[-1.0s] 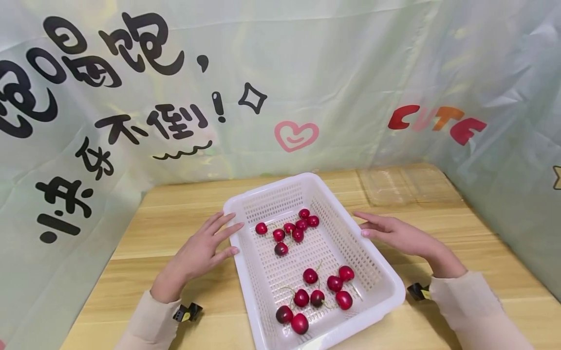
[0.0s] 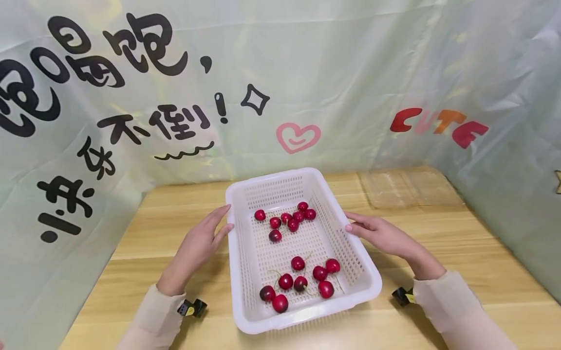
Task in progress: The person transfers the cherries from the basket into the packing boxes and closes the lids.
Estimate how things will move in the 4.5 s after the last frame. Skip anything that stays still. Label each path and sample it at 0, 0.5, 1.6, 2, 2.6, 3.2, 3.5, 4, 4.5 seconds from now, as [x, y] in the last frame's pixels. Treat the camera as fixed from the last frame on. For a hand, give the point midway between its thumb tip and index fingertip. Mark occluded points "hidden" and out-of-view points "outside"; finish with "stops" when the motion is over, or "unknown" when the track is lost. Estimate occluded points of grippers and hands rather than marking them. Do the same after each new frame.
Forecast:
white plastic basket: [296, 246] [285, 236] [276, 230] stops
clear plastic clamshell box: [407, 189] [407, 189] [407, 189] [407, 189] [406, 186] [400, 189] [398, 190] [396, 194] [389, 199]
left hand: [234, 217] [231, 204] [232, 222] unknown
right hand: [347, 222] [338, 217] [341, 211] [364, 202] [385, 197] [382, 205] [384, 211] [385, 218] [387, 225]

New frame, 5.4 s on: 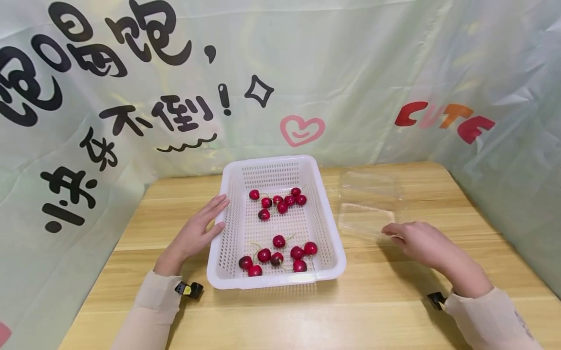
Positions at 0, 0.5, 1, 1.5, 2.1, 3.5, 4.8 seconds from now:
clear plastic clamshell box: [369, 204] [360, 212] [355, 208] stops
right hand: [393, 237] [395, 241] [393, 233] [364, 210] [311, 181] [240, 234] [266, 259]

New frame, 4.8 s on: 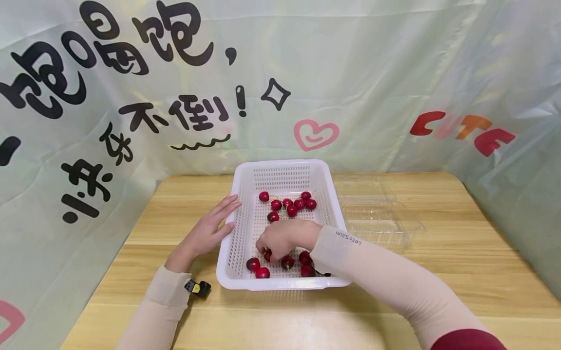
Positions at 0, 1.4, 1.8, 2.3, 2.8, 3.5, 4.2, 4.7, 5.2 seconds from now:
red cherry: [268, 255] [266, 213] [278, 203] [308, 191] [342, 189] [363, 213] [362, 229] [360, 238] [359, 241]
right hand: [274, 262] [269, 216] [282, 206] [310, 197] [343, 193] [366, 217] [363, 233] [361, 242] [362, 238]

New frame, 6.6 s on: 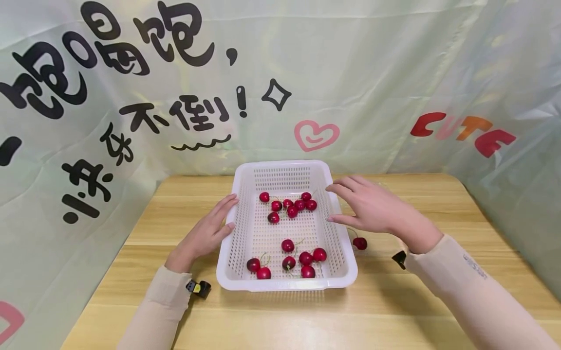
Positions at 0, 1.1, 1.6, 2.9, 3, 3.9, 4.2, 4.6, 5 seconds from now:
red cherry with a dark patch: [273, 218] [273, 218] [273, 218] [271, 220] [271, 220] [265, 221] [265, 215] [263, 206] [264, 196]
right hand: [333, 206] [269, 180] [261, 192] [267, 221] [268, 222] [269, 226] [266, 220] [265, 209] [265, 197]

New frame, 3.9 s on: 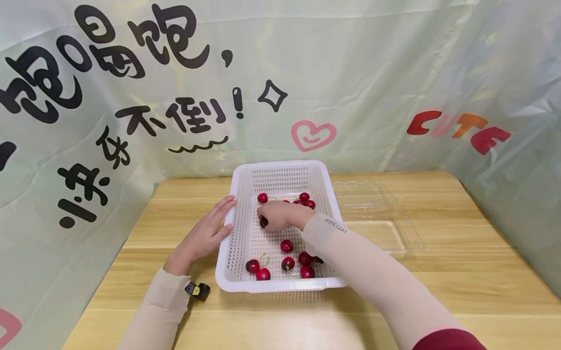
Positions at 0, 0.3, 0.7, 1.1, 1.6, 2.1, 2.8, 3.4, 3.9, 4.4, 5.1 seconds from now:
red cherry with a dark patch: [264, 222] [263, 216] [262, 207] [262, 197] [271, 184] [285, 179] [336, 181] [361, 202] [375, 221] [377, 232] [378, 244]
right hand: [267, 227] [265, 221] [263, 210] [263, 198] [274, 187] [291, 181] [340, 183] [365, 204] [378, 225] [380, 237] [371, 233]

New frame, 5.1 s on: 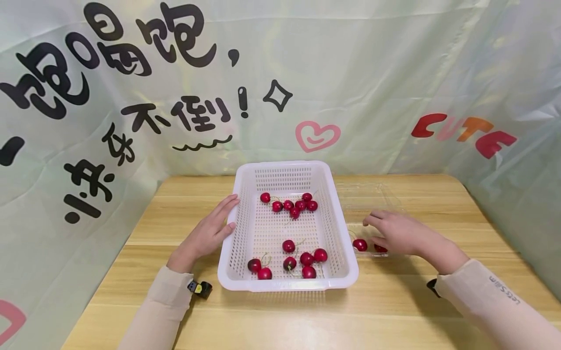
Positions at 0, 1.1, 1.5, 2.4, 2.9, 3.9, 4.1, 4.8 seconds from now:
right hand: [373, 235] [345, 211] [320, 201] [273, 185] [263, 187] [264, 197] [264, 197] [266, 201]

